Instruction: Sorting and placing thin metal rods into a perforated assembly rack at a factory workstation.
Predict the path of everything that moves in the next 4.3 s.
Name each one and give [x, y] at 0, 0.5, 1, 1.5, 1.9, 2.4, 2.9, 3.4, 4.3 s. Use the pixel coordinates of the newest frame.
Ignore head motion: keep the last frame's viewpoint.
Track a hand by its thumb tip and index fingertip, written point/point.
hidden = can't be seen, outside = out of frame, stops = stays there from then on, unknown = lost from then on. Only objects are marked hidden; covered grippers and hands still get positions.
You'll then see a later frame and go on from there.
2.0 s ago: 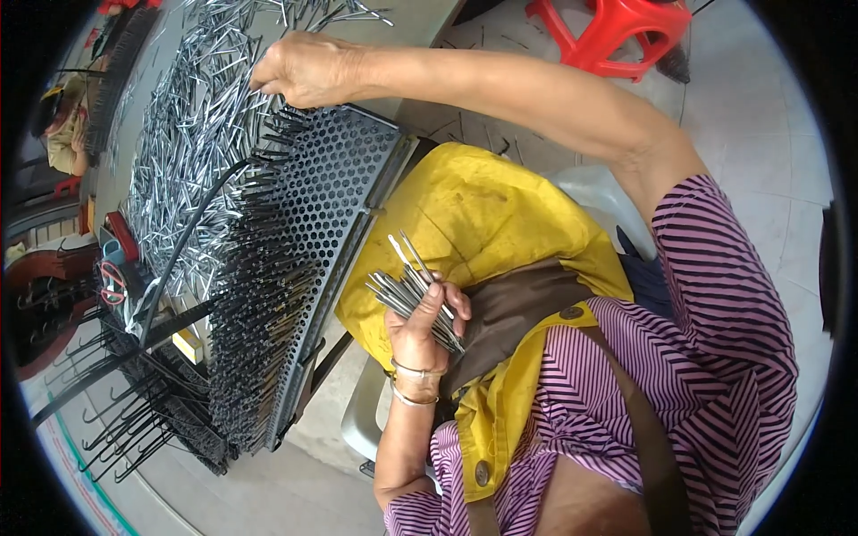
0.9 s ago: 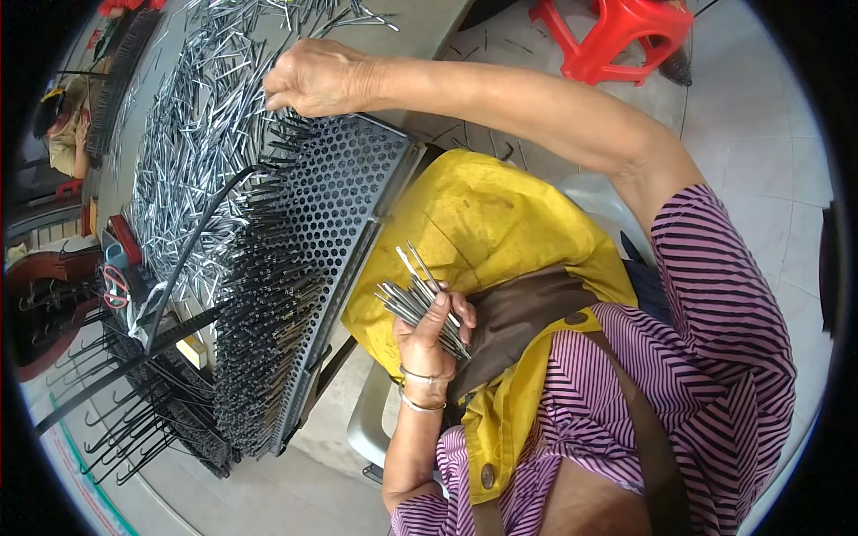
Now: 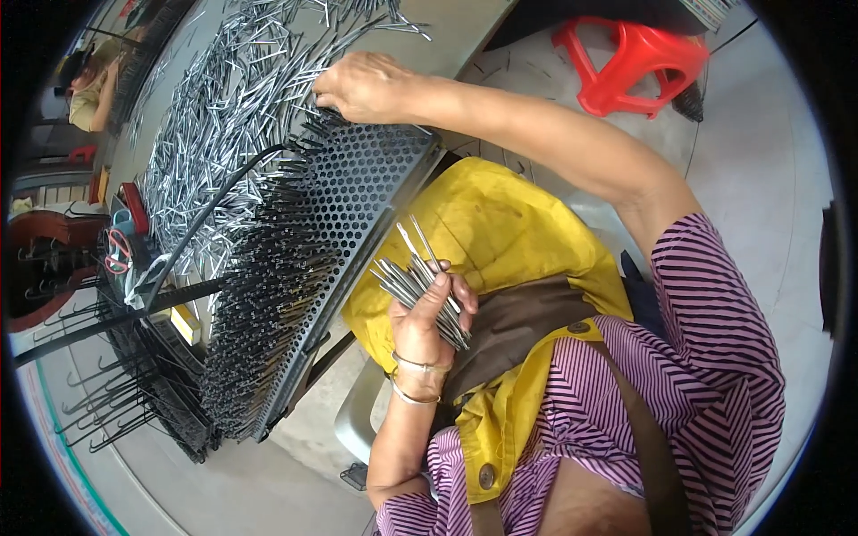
bundle of thin metal rods: [420, 292] [404, 273] [403, 279] [410, 276] [412, 280] [415, 273] [351, 272] [317, 267] [365, 280]
few thin metal rods: hidden [404, 225] [374, 74] hidden hidden hidden hidden hidden hidden
thin metal rod: hidden hidden hidden hidden hidden hidden hidden [438, 310] [444, 197]
left hand: [443, 276]/[446, 266] [424, 248]/[432, 235] [407, 252]/[419, 241] [423, 253]/[433, 249] [428, 254]/[439, 248] [441, 256]/[441, 251] [345, 246]/[365, 250] [293, 236]/[312, 225] [368, 251]/[384, 251]
right hand: [320, 101]/[327, 97] [395, 210]/[392, 207] [371, 59]/[370, 37] [335, 79]/[310, 75] [333, 89]/[308, 98] [399, 221]/[407, 217] [415, 249]/[414, 243] [402, 280]/[395, 281] [419, 157]/[424, 160]

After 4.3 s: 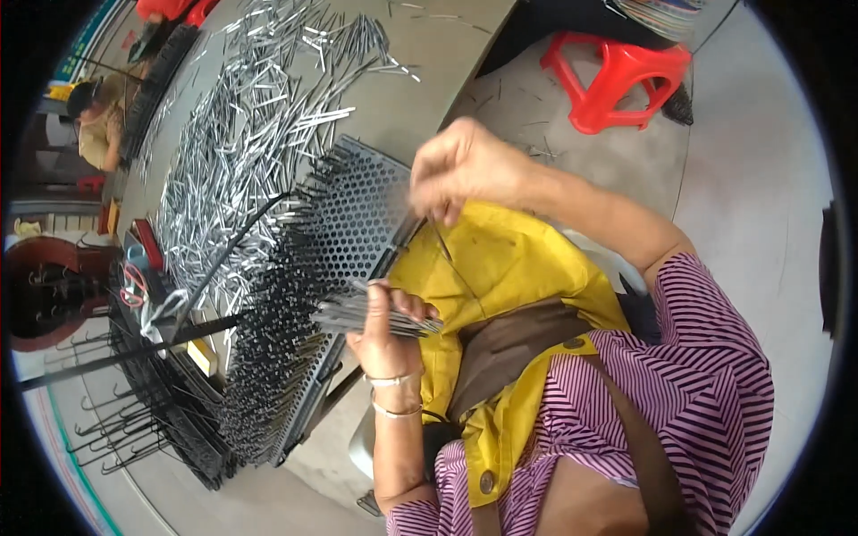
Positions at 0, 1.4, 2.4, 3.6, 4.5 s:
bundle of thin metal rods: [373, 316] [408, 331] [409, 338] [409, 337] [395, 330]
few thin metal rods: hidden [416, 295] [315, 198] hidden hidden
left hand: [374, 290]/[388, 290] [434, 317]/[434, 299] [429, 321]/[438, 311] [431, 322]/[439, 312] [417, 315]/[429, 301]
right hand: [415, 203]/[420, 205] [352, 198]/[369, 182] [307, 173]/[305, 171] [286, 205]/[295, 194] [308, 226]/[314, 203]

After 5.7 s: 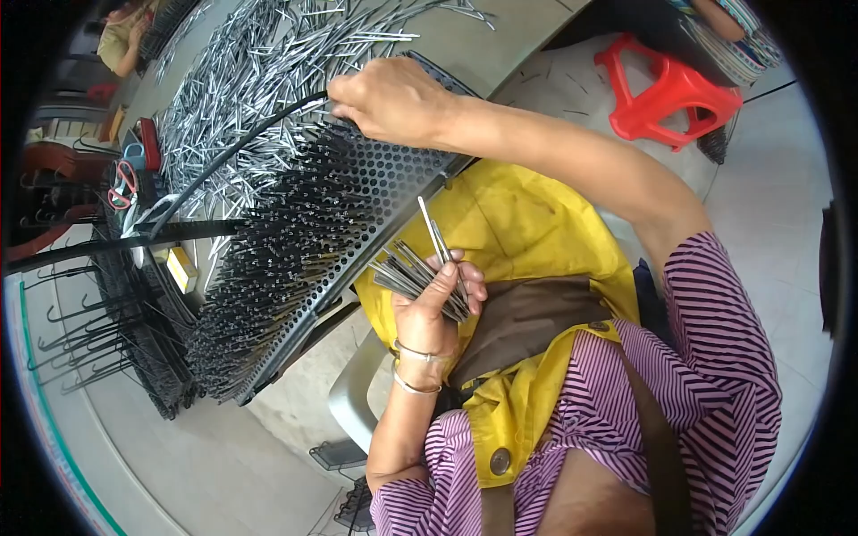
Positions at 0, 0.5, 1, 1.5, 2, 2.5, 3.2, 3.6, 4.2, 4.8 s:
bundle of thin metal rods: [420, 280] [406, 279] hidden hidden hidden [404, 269] [421, 279] [428, 281] [423, 275] [417, 269]
thin metal rod: [433, 233] [416, 226] hidden hidden hidden [411, 225] [408, 104] [356, 98] hidden hidden
left hand: [452, 266]/[459, 254] [436, 260]/[447, 246] unknown
right hand: [340, 109]/[349, 98] [352, 105]/[351, 101] [333, 86]/[321, 81] [327, 88]/[335, 84] [334, 119]/[340, 112] [379, 182]/[391, 167] [403, 82]/[407, 67] [348, 79]/[355, 67] [344, 132]/[350, 128] [417, 213]/[406, 193]

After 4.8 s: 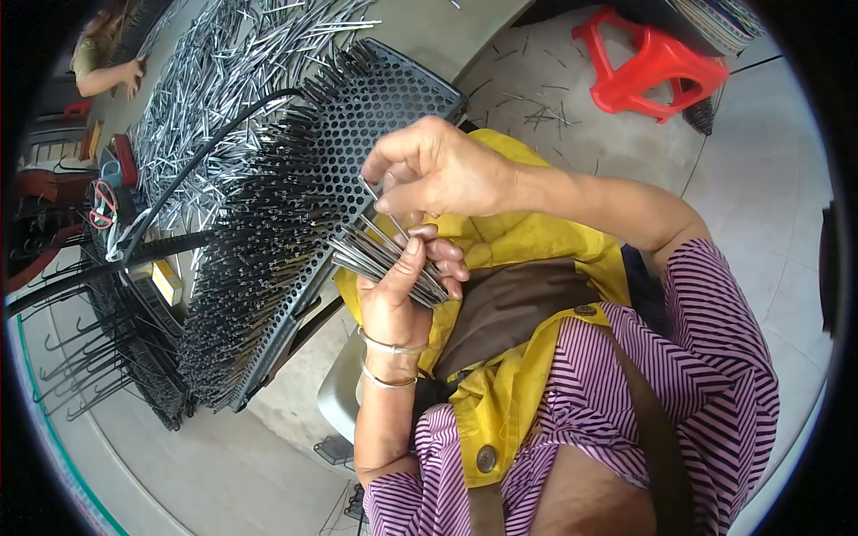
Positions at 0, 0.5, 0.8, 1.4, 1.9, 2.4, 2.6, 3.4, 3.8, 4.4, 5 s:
bundle of thin metal rods: [387, 264] [398, 265] [397, 268] [398, 261] [387, 265] [401, 272] [401, 271] [449, 299] hidden hidden [446, 293]
thin metal rod: [385, 210] [320, 85] hidden hidden hidden hidden hidden hidden hidden hidden hidden
few thin metal rods: hidden hidden hidden hidden hidden [430, 228] [428, 174] [405, 30] [392, 35] hidden hidden
left hand: [412, 242]/[431, 230] [422, 243]/[439, 230] [421, 244]/[438, 232] [427, 243]/[444, 231] [414, 244]/[436, 231] [424, 250]/[437, 241] [425, 251]/[438, 243] [482, 305]/[491, 291] unknown
right hand: [382, 205]/[371, 186] [323, 77]/[320, 50] [327, 100]/[304, 85] [312, 109]/[307, 109] [362, 209]/[383, 197] [410, 215]/[415, 209] [418, 140]/[414, 134] [398, 15]/[400, 8] [385, 24]/[383, 16] [360, 44]/[375, 43] [377, 45]/[369, 42]

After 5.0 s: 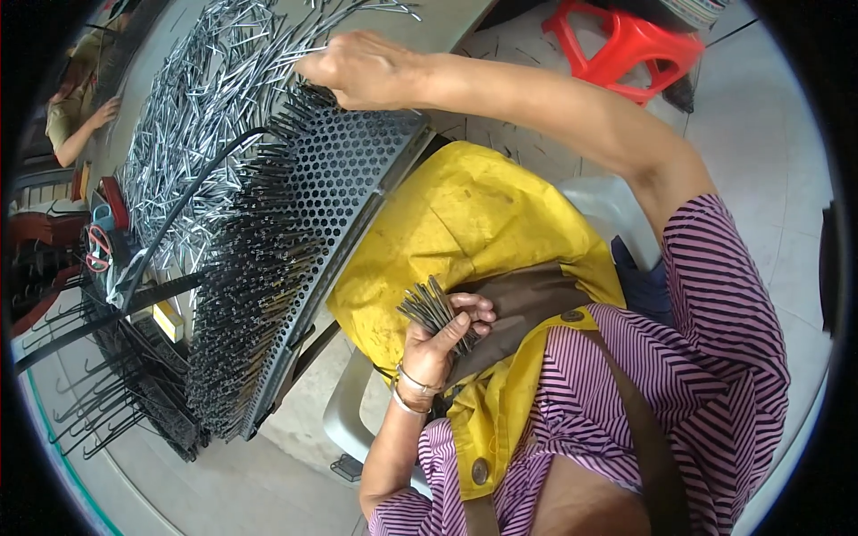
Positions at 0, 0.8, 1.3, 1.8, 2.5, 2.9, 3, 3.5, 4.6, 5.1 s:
bundle of thin metal rods: [434, 312] [385, 281] [381, 293] [397, 293] [403, 292] [402, 291] [400, 292] [406, 293] [405, 305] [405, 304]
few thin metal rods: hidden hidden [403, 198] [343, 88] hidden hidden hidden hidden hidden hidden
few thin metal rods: hidden hidden hidden hidden hidden hidden hidden hidden [330, 84] [293, 106]
left hand: [467, 316]/[477, 300] [405, 273]/[422, 255] [387, 271]/[410, 264] [407, 275]/[425, 271] [414, 273]/[432, 268] [413, 273]/[431, 269] [412, 275]/[430, 270] [420, 280]/[445, 266] [423, 279]/[434, 269] [424, 279]/[435, 269]
right hand: [337, 74]/[329, 72] [355, 170]/[367, 151] [390, 163]/[383, 170] [345, 65]/[340, 59] [320, 89]/[324, 93] [284, 89]/[286, 86] [287, 91]/[293, 86] [380, 267]/[389, 261] [333, 51]/[332, 51] [288, 93]/[300, 86]

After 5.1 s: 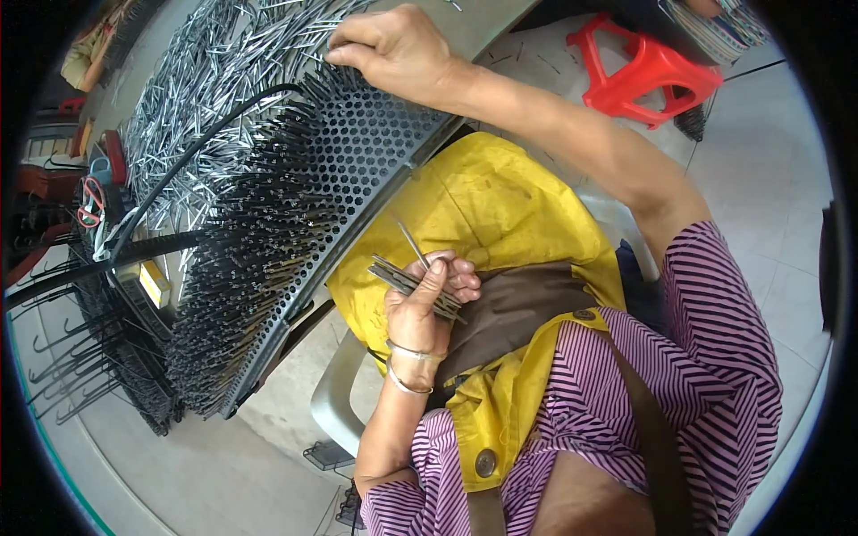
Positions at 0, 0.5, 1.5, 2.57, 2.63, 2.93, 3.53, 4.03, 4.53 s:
left hand: [437, 263]/[449, 254] [433, 265]/[447, 256] [447, 280]/[458, 270] [441, 280]/[452, 268] unknown
right hand: [329, 53]/[340, 49] [336, 54]/[337, 53] [342, 57]/[335, 59] [303, 88]/[296, 86] [305, 88]/[296, 87] [306, 98]/[299, 92] [263, 86]/[262, 78] [279, 113]/[273, 107] [419, 258]/[428, 245]

